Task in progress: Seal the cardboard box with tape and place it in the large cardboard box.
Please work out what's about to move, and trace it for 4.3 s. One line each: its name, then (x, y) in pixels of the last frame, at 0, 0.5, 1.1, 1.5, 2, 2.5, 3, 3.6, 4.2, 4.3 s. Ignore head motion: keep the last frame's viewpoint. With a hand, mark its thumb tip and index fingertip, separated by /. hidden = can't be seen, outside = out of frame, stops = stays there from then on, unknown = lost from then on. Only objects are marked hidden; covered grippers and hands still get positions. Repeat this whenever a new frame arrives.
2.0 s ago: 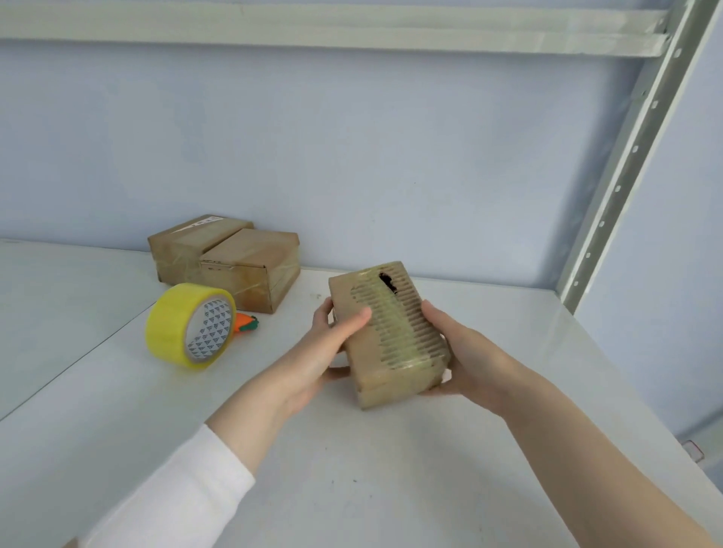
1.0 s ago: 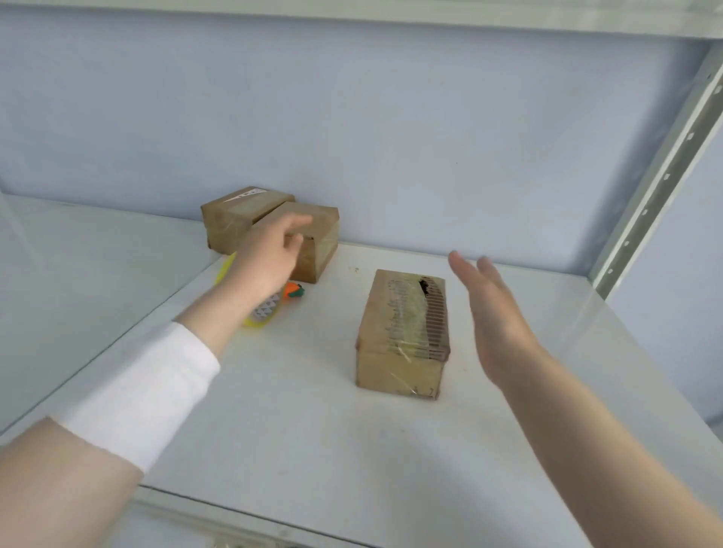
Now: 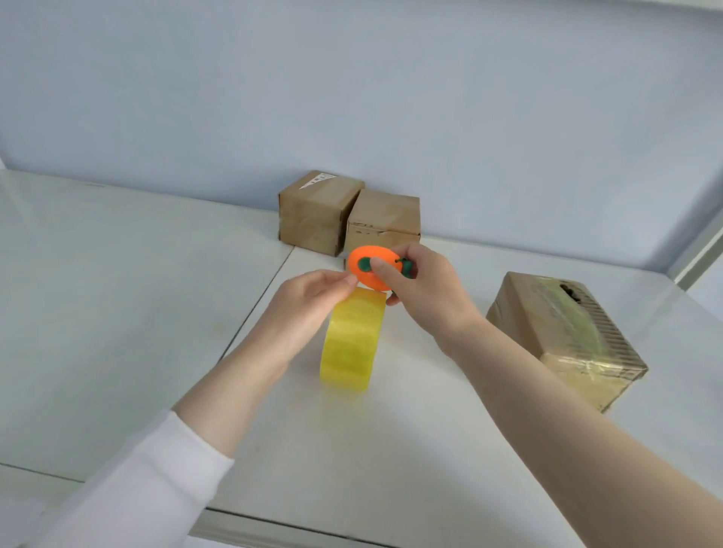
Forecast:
yellow tape roll: (352, 339) (500, 296) (701, 311) (660, 309) (652, 302) (661, 281) (682, 251) (629, 304) (613, 302) (611, 302)
orange carrot-shaped cutter: (377, 267) (547, 211) outside (616, 368) (663, 370) stops
left hand: (358, 274)/(365, 278) (524, 211)/(514, 230) (715, 222)/(715, 239) (659, 225)/(657, 233) (642, 226)/(624, 207) (660, 176)/(656, 181) (667, 142)/(657, 147) (572, 248)/(569, 249) (543, 275)/(539, 289) (546, 280)/(532, 289)
right hand: (370, 258)/(377, 259) (543, 191)/(553, 198) outside (620, 355)/(612, 346) (711, 279)/(646, 322) (698, 269)/(666, 293) outside/(685, 249) (682, 248)/(652, 274) (655, 234)/(656, 277) (650, 232)/(623, 269)

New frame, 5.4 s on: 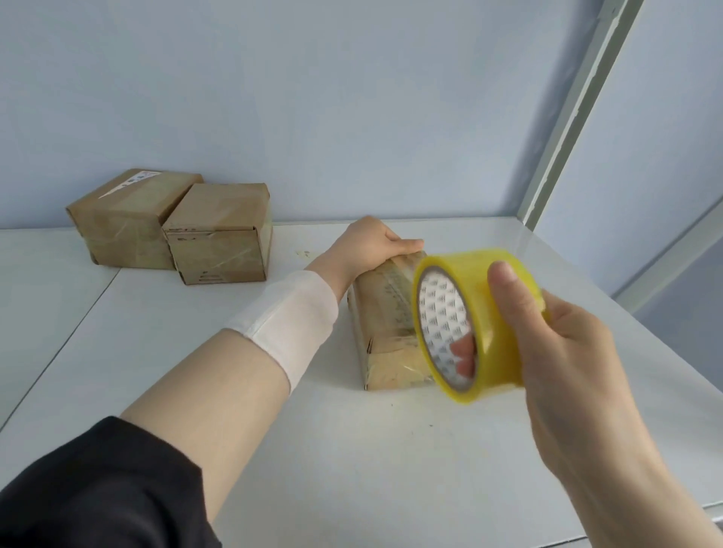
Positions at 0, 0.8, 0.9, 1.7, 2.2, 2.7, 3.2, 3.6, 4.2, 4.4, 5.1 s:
small cardboard box with torn surface: (393, 324) (393, 324) (393, 324) (393, 324) (393, 324) (393, 324) (393, 324) (393, 324) (393, 324) (393, 324) (416, 275)
yellow tape roll: (474, 325) (466, 358) (464, 359) (457, 359) (459, 359) (456, 357) (459, 355) (459, 356) (458, 356) (459, 356) (476, 310)
left hand: (412, 247)/(400, 268) (425, 251)/(420, 228) (426, 241)/(418, 213) (458, 269)/(469, 254) (428, 243)/(424, 233) (416, 229)/(391, 255) (455, 250)/(448, 215) (448, 269)/(448, 254) (453, 262)/(461, 249) (442, 243)/(447, 237) (440, 272)/(445, 239)
right hand: (483, 272)/(449, 321) (466, 318)/(448, 352) (466, 319)/(445, 349) (456, 321)/(433, 351) (462, 321)/(429, 343) (452, 318)/(429, 346) (456, 316)/(430, 343) (475, 324)/(426, 340) (460, 317)/(426, 347) (467, 320)/(423, 338) (477, 256)/(453, 289)

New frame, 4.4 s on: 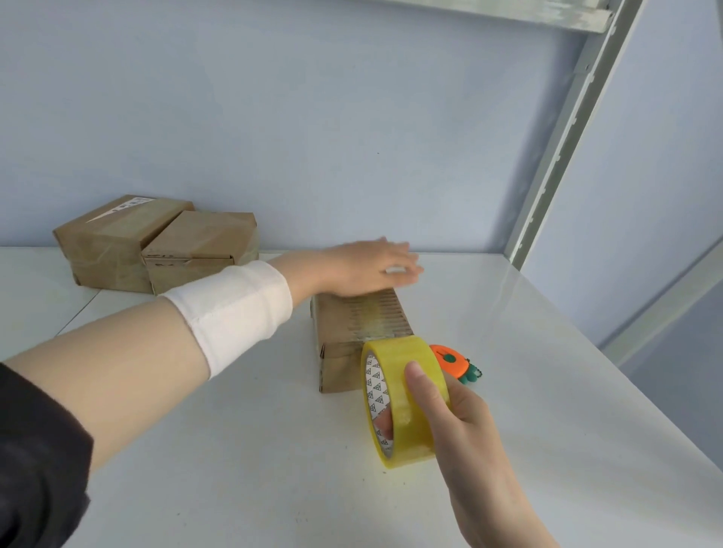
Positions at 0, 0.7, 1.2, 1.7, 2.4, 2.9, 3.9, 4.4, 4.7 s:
small cardboard box with torn surface: (357, 328) (360, 317) (356, 310) (344, 294) (339, 292) (347, 289) (354, 318) (349, 316) (353, 311)
yellow tape roll: (404, 401) (423, 354) (413, 251) (356, 200) (398, 273) (404, 312) (373, 250) (406, 305) (396, 371)
left hand: (413, 280)/(422, 273) (388, 313)/(405, 279) (354, 264)/(366, 254) (328, 223)/(334, 235) (324, 226)/(331, 233) (349, 268)/(338, 231) (327, 258)/(320, 269) stops
right hand: (411, 364)/(374, 379) (426, 299)/(402, 331) (409, 175)/(387, 212) (352, 197)/(339, 218) (427, 235)/(401, 291) (415, 293)/(398, 327) (375, 229)/(360, 248) (420, 269)/(392, 302) (408, 355)/(382, 365)

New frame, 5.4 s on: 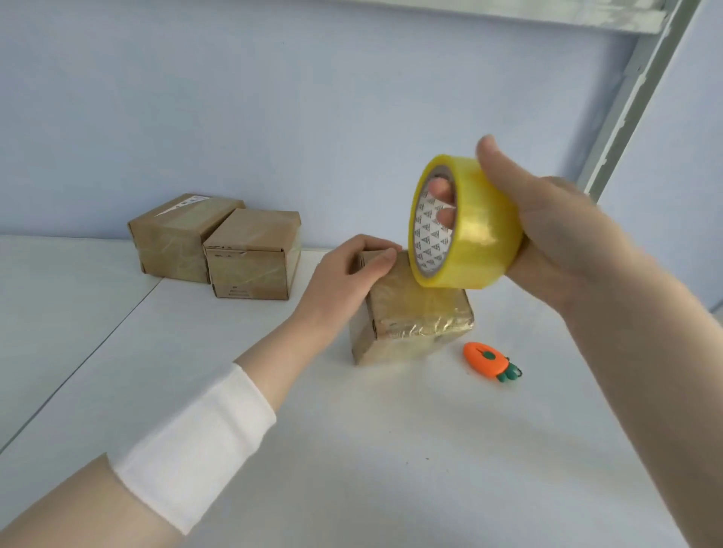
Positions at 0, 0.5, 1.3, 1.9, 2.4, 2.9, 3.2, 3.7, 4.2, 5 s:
small cardboard box with torn surface: (410, 307) (396, 303) (395, 299) (397, 306) (397, 311) (391, 310) (392, 305) (397, 302) stops
yellow tape roll: (465, 223) (441, 219) (461, 324) (420, 227) (424, 245) (453, 294) (452, 355) (450, 354) (461, 401) (437, 389)
left hand: (396, 246)/(403, 249) (368, 238)/(387, 245) (349, 216)/(359, 216) (378, 250)/(371, 259) (373, 258)/(370, 262) (375, 257)/(372, 264) (376, 257)/(372, 264) (440, 287)/(434, 263) (430, 275)/(432, 259) (421, 319)/(429, 347)
right hand: (475, 146)/(432, 187) (442, 192)/(420, 218) (476, 327)/(443, 342) (425, 199)/(407, 227) (437, 230)/(411, 254) (458, 252)/(439, 293) (445, 314)/(436, 348) (436, 318)/(428, 347) (445, 335)/(434, 367) (508, 331)/(516, 349)

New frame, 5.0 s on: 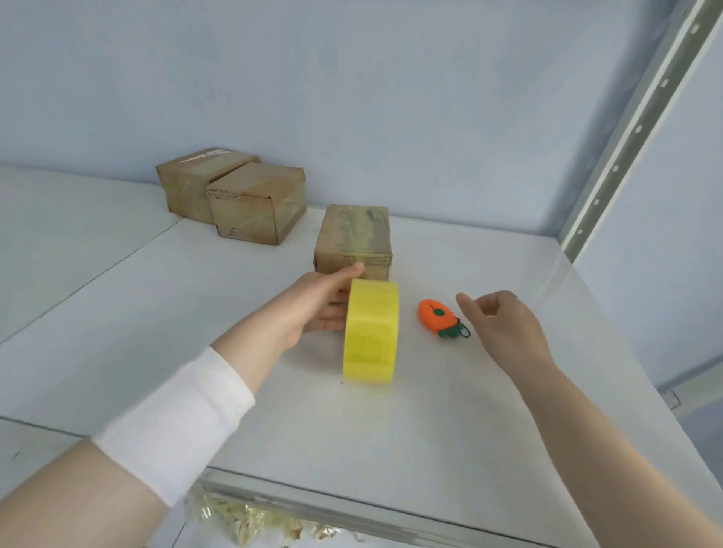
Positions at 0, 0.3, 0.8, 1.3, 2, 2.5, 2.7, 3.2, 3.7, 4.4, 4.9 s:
small cardboard box with torn surface: (355, 243) (355, 243) (355, 243) (355, 243) (355, 243) (355, 243) (355, 243) (355, 243) (355, 243) (355, 243) (377, 283)
yellow tape roll: (371, 331) (363, 328) (369, 337) (375, 336) (376, 330) (374, 336) (371, 345) (248, 293) (219, 282) (229, 273) (247, 238)
orange carrot-shaped cutter: (441, 319) (433, 315) (420, 258) (389, 257) (394, 262) (407, 230) (390, 222) (301, 214) (289, 224) (292, 247) (292, 247)
left hand: (365, 266)/(371, 293) (361, 268)/(370, 286) (366, 270)/(372, 283) (368, 274)/(368, 281) (368, 272)/(367, 279) (364, 270)/(366, 281) (350, 270)/(355, 277) (243, 223)/(240, 230) (216, 212)/(215, 221) (248, 212)/(248, 192) (367, 230)/(377, 214)
right hand: (459, 291)/(470, 312) (428, 299)/(434, 302) (405, 261)/(406, 244) (368, 268)/(371, 252) (375, 266)/(376, 252) (382, 240)/(389, 226) (363, 218)/(376, 211) (251, 193)/(250, 199) (212, 208)/(215, 203) (284, 232)/(322, 202) (380, 236)/(372, 210)

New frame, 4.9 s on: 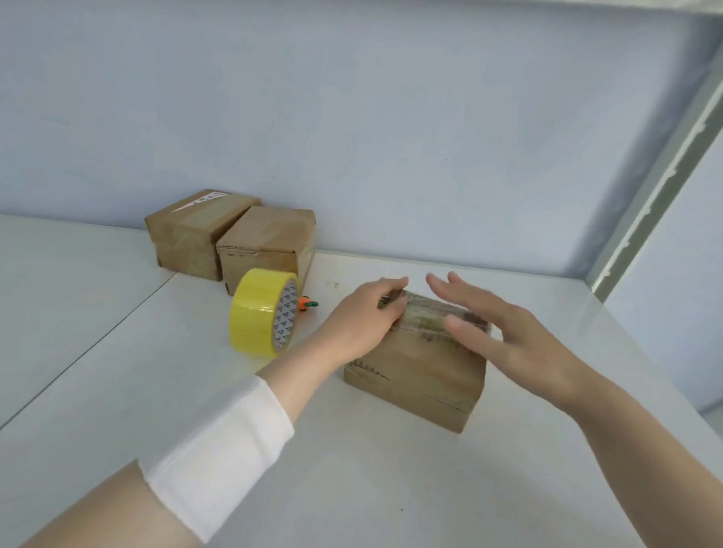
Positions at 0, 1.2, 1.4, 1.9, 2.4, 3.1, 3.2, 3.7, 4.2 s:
small cardboard box with torn surface: (420, 359) (435, 364) (435, 365) (440, 339) (426, 369) (430, 360) (428, 361) (435, 347) (432, 349)
left hand: (406, 296)/(411, 274) (428, 289)/(421, 304) (429, 292)/(420, 316) (424, 293)/(415, 282) (431, 296)/(438, 291) (389, 295)/(393, 300) (393, 309)/(414, 316) (401, 314)/(382, 249) (430, 281)/(425, 253)
right hand: (443, 322)/(421, 282) (439, 297)/(431, 278) (440, 297)/(428, 285) (483, 303)/(470, 291) (432, 304)/(431, 279) (482, 312)/(468, 309) (470, 330)/(446, 326) (510, 330)/(510, 289) (452, 308)/(466, 273)

